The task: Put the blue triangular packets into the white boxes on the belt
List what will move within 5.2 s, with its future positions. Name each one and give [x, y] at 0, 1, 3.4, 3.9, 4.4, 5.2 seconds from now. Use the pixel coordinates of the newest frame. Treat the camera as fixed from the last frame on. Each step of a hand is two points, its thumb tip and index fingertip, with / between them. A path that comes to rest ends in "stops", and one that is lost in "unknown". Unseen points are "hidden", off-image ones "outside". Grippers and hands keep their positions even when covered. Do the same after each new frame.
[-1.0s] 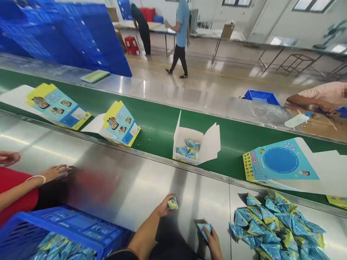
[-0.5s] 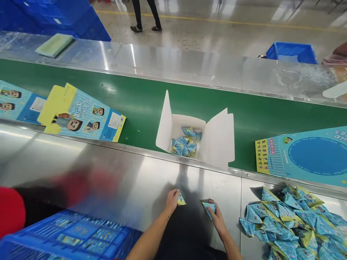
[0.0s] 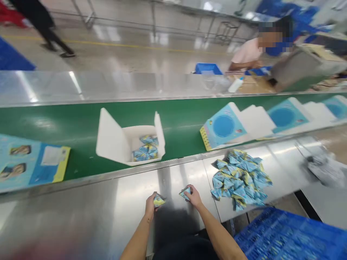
blue triangular packet: [158, 201] hidden hidden [252, 187] [224, 190] [214, 178]
blue triangular packet: [185, 193] hidden hidden [255, 191] [252, 184] [242, 174]

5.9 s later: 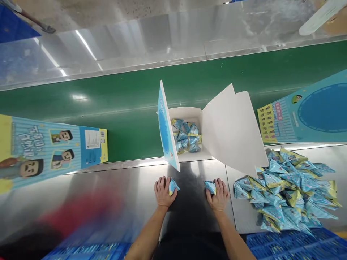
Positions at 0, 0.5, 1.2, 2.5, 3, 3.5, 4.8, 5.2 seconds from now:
blue triangular packet: [173, 187] [178, 185] [186, 183] [201, 181] [209, 184] [283, 198] [268, 172] hidden
blue triangular packet: [210, 187] [215, 185] [223, 184] [237, 181] [261, 186] [300, 193] [273, 166] hidden
left hand: [174, 187]/[169, 177] [180, 186]/[174, 176] [187, 185]/[181, 175] [202, 182]/[195, 172] [215, 190]/[207, 176] [237, 202]/[222, 180] [217, 156]/[208, 152] [215, 152]/[207, 149]
right hand: [207, 188]/[214, 180] [213, 187]/[220, 179] [221, 186]/[228, 178] [235, 184]/[239, 175] unknown

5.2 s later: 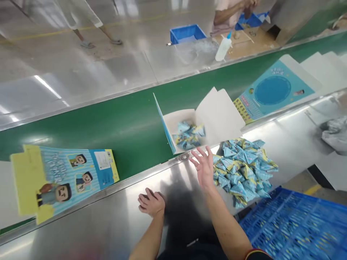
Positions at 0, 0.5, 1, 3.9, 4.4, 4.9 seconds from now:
blue triangular packet: hidden [208, 178] [190, 211] hidden hidden [235, 241]
blue triangular packet: hidden hidden [226, 198] [233, 220] [241, 207] [240, 212]
left hand: [154, 193]/[146, 190] [161, 198]/[152, 194] [189, 223]/[187, 208] unknown
right hand: [203, 155]/[205, 147] [208, 186]/[209, 175] [195, 214]/[192, 206] [247, 239]/[245, 226] [248, 231]/[246, 217] [256, 227]/[247, 212]

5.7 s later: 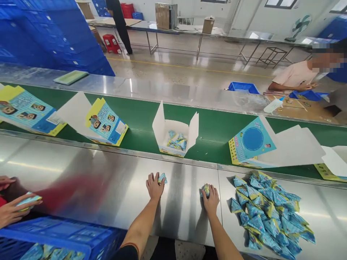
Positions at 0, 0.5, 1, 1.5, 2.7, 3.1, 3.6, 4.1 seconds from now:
blue triangular packet: [162, 178] [167, 179] [170, 181] [175, 178] [182, 177] [212, 186] [244, 179] [260, 146]
blue triangular packet: [206, 190] [208, 189] [213, 191] [218, 190] [224, 190] [230, 188] [251, 183] [266, 147]
left hand: [164, 180]/[159, 174] [167, 182]/[160, 175] [171, 184]/[165, 177] [178, 179]/[170, 175] [185, 179]/[178, 174] [210, 187]/[209, 183] [209, 170]/[205, 166] [210, 171]/[207, 166]
right hand: [203, 192]/[208, 186] [204, 189]/[212, 186] [210, 190]/[217, 185] [216, 191]/[221, 186] [222, 190]/[225, 186] [229, 187]/[222, 185] [247, 180]/[239, 177] [267, 147]/[264, 147]

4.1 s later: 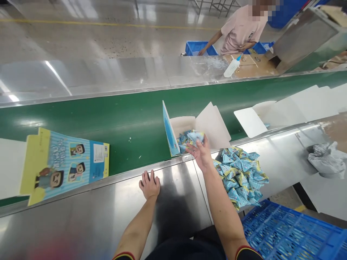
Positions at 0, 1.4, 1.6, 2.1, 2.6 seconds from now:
blue triangular packet: hidden [197, 204] [197, 194] [202, 190] [202, 190]
blue triangular packet: [207, 190] [207, 190] [207, 190] [206, 181] [202, 173]
left hand: [155, 178]/[152, 171] [167, 174]/[161, 168] [167, 173]/[162, 167] [171, 172]/[165, 166] [171, 171]/[166, 165]
right hand: [195, 142]/[201, 134] [194, 202]/[192, 194] [191, 203]/[194, 193] [208, 187]/[206, 180] [205, 175]/[206, 170]

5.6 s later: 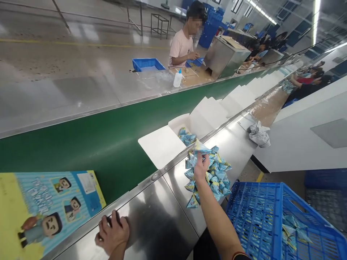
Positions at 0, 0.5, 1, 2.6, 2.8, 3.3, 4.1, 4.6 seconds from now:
blue triangular packet: [201, 148] [184, 157] [196, 155] hidden [180, 177] [188, 133] hidden hidden
blue triangular packet: [196, 157] [178, 171] [189, 168] hidden [189, 182] hidden hidden hidden
blue triangular packet: [192, 202] [192, 202] [192, 202] [192, 202] [192, 202] [192, 202] [194, 177] [177, 177]
right hand: [194, 153]/[193, 155] [186, 158]/[180, 159] [187, 160]/[183, 161] unknown

